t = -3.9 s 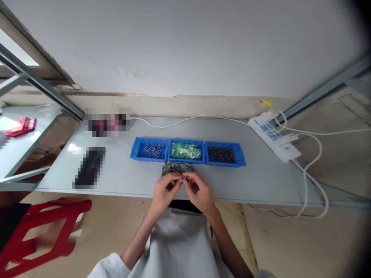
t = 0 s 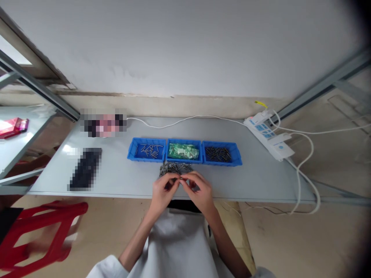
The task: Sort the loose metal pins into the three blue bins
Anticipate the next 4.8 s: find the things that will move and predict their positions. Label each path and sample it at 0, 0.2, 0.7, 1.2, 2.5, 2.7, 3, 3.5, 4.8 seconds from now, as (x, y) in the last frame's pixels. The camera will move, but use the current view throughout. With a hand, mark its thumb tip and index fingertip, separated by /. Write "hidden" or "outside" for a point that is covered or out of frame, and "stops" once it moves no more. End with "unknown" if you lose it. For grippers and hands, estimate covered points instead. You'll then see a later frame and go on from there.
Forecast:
small metal pin: hidden hidden hidden (190, 173) (179, 178) (178, 177) (165, 171) hidden hidden
left hand: (178, 180)/(179, 179) (177, 178)/(178, 177) (169, 175)/(173, 176) (173, 177)/(177, 176) (177, 179)/(179, 179) (177, 177)/(178, 178) (164, 171)/(164, 174) (159, 170)/(158, 177) (182, 181)/(184, 181)
right hand: (182, 180)/(180, 179) (188, 175)/(186, 175) (201, 170)/(198, 169) (192, 175)/(191, 177) (180, 179)/(178, 176) (180, 179)/(178, 175) (182, 178)/(178, 176) (190, 175)/(188, 175) (185, 176)/(184, 178)

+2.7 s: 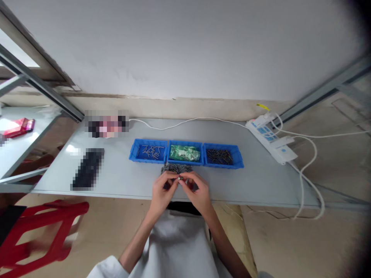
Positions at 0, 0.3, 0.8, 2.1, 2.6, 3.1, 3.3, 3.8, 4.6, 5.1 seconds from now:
small metal pin: (179, 178) (167, 172) hidden hidden hidden hidden hidden hidden hidden hidden
small metal pin: hidden hidden (189, 174) (183, 178) (181, 178) (180, 179) (180, 179) (152, 153) hidden hidden
left hand: (178, 179)/(179, 180) (166, 172)/(165, 175) (160, 171)/(159, 178) (183, 182)/(185, 182) (179, 180)/(179, 180) (180, 181)/(179, 179) (180, 180)/(179, 179) (153, 157)/(148, 153) (173, 174)/(176, 174) (180, 175)/(181, 173)
right hand: (181, 180)/(179, 177) (183, 180)/(179, 177) (192, 177)/(189, 176) (186, 178)/(185, 180) (184, 181)/(182, 178) (184, 180)/(181, 179) (185, 180)/(182, 179) (188, 178)/(184, 180) (193, 173)/(192, 175) (188, 176)/(187, 179)

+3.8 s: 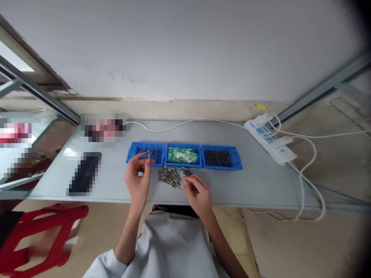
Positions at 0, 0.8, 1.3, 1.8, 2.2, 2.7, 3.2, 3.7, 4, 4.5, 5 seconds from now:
small metal pin: hidden (188, 176) (182, 179) (179, 179) (179, 182) stops
left hand: (148, 160)/(144, 157) (170, 178)/(173, 177) (177, 179)/(178, 176) (176, 180)/(176, 181) (179, 182)/(177, 184) (171, 176)/(171, 167) (171, 177)/(169, 166) (182, 184)/(181, 183) (177, 181)/(178, 182) (180, 181)/(181, 182) (180, 182)/(181, 182)
right hand: (185, 181)/(181, 183) (191, 175)/(189, 178) (185, 180)/(184, 182) (183, 180)/(179, 181) (189, 183)/(186, 184) (175, 192)/(171, 191) (173, 190)/(170, 192) (184, 183)/(182, 186) (188, 180)/(184, 179) (186, 181)/(182, 180) (183, 183)/(180, 182)

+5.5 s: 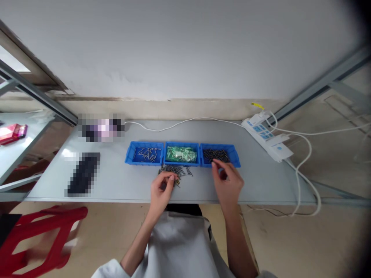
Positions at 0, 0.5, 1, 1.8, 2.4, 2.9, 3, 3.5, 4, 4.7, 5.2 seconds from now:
small metal pin: hidden (190, 175) (183, 178) (179, 177) (179, 180) (209, 160) hidden hidden hidden hidden hidden
small metal pin: hidden hidden hidden hidden hidden hidden hidden (187, 175) (180, 178) stops
left hand: (173, 176)/(176, 177) (172, 174)/(175, 176) (179, 179)/(180, 176) (178, 179)/(180, 178) (179, 180)/(182, 180) (171, 175)/(175, 176) (170, 174)/(175, 175) (171, 174)/(176, 175) (179, 181)/(183, 176) (178, 178)/(180, 177) (176, 178)/(178, 177)
right hand: (215, 163)/(213, 160) (192, 174)/(192, 177) (186, 180)/(186, 182) (183, 180)/(182, 176) (181, 182)/(180, 181) (210, 162)/(209, 159) (196, 171)/(192, 170) (188, 176)/(187, 174) (183, 179)/(181, 180) (183, 180)/(181, 181) (182, 178)/(180, 177)

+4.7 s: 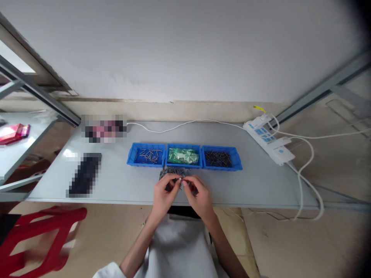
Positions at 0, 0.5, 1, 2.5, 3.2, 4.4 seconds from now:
left hand: (180, 180)/(181, 179) (178, 180)/(180, 179) (179, 180)/(181, 179) (172, 177)/(176, 176) (173, 179)/(178, 178) (175, 182)/(177, 181)

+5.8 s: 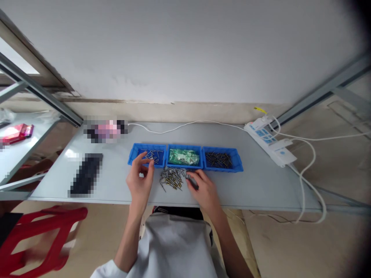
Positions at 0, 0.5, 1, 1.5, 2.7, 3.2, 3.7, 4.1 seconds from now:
small metal pin: hidden (185, 178) (184, 181) (181, 179) (177, 178) (150, 156) hidden hidden
left hand: (152, 162)/(145, 154) (168, 177)/(172, 173) (181, 184)/(185, 180) (179, 183)/(182, 182) (176, 181)/(179, 178) (149, 159)/(150, 158) (179, 182)/(184, 177) (181, 180)/(185, 179)
right hand: (189, 178)/(186, 174) (188, 179)/(184, 180) (187, 182)/(185, 184) (185, 182)/(181, 179) (187, 182)/(183, 178) (189, 180)/(188, 177) (188, 182)/(189, 185) (188, 180)/(185, 181)

